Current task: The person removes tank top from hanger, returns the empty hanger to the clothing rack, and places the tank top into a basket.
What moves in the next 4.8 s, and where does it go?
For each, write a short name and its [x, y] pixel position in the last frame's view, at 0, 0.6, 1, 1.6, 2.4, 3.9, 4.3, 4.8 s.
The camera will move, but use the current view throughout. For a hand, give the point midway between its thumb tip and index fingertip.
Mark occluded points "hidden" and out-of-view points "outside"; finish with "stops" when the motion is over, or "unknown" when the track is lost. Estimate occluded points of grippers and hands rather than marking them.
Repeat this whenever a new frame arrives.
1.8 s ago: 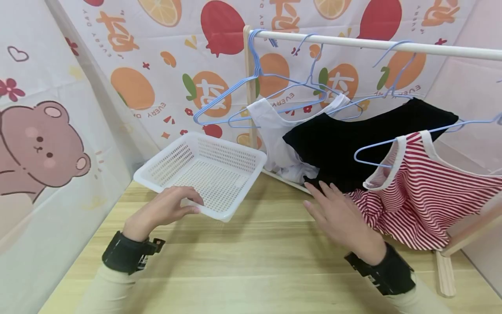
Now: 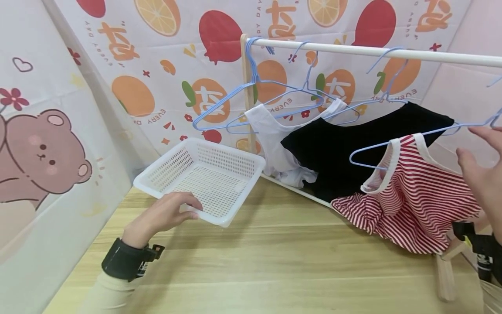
red and white striped tank top: [420, 199] [420, 199] [420, 199] [420, 199] [419, 197] [415, 185] [396, 195] [377, 203]
blue wire hanger: [463, 131] [464, 130] [467, 131] [465, 131] [465, 132] [468, 106] [444, 124] [387, 142]
right hand: [462, 133] [472, 124] [472, 123] [475, 118] [473, 114] [479, 95] [447, 113] [376, 132]

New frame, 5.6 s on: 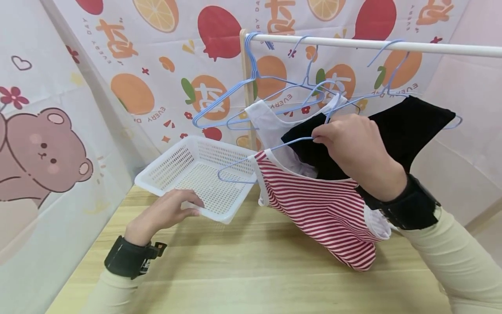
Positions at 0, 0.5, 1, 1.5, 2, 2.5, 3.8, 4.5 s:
red and white striped tank top: [323, 208] [318, 222] [316, 227] [316, 228] [317, 228] stops
blue wire hanger: [311, 144] [308, 169] [313, 185] [315, 190] [319, 193] [319, 194] [317, 193] [329, 187]
left hand: [187, 213] [187, 213] [188, 213] [188, 213] [189, 212] [211, 201] [266, 209] [257, 202]
right hand: [302, 139] [299, 163] [305, 179] [310, 184] [315, 187] [315, 188] [314, 188] [324, 182]

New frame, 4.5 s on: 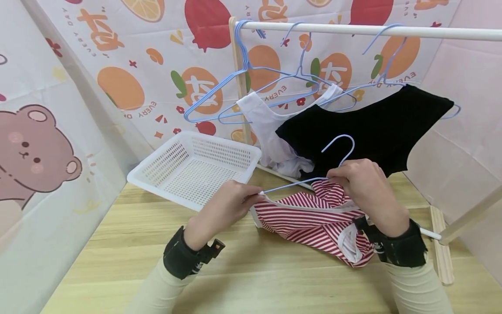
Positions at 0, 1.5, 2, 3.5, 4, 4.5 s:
blue wire hanger: [324, 182] [341, 176] [342, 176] [329, 174] stops
right hand: [318, 177] [334, 172] [336, 171] [324, 169] stops

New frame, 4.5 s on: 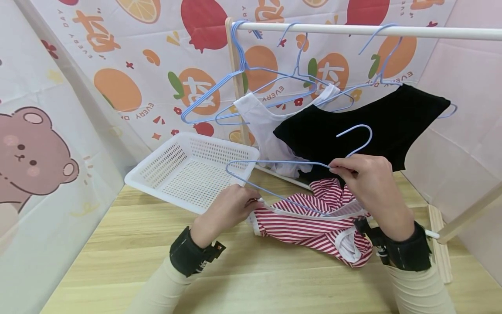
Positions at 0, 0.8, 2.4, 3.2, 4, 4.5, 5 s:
blue wire hanger: [323, 172] [326, 167] [336, 165] stops
right hand: [320, 168] [327, 160] [337, 157] [338, 158] [334, 160] stops

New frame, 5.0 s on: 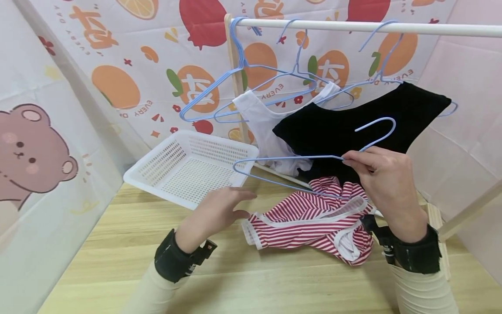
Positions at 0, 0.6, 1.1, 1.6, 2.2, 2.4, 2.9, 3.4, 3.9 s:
blue wire hanger: [333, 166] [333, 166] [333, 166] [334, 166] [339, 164] [349, 161] [381, 149] [403, 137] [419, 130]
left hand: [239, 209] [211, 210] [183, 208] [169, 204] stops
right hand: [333, 160] [333, 160] [333, 160] [333, 160] [340, 159] [349, 154] [387, 140] [408, 127] [426, 118]

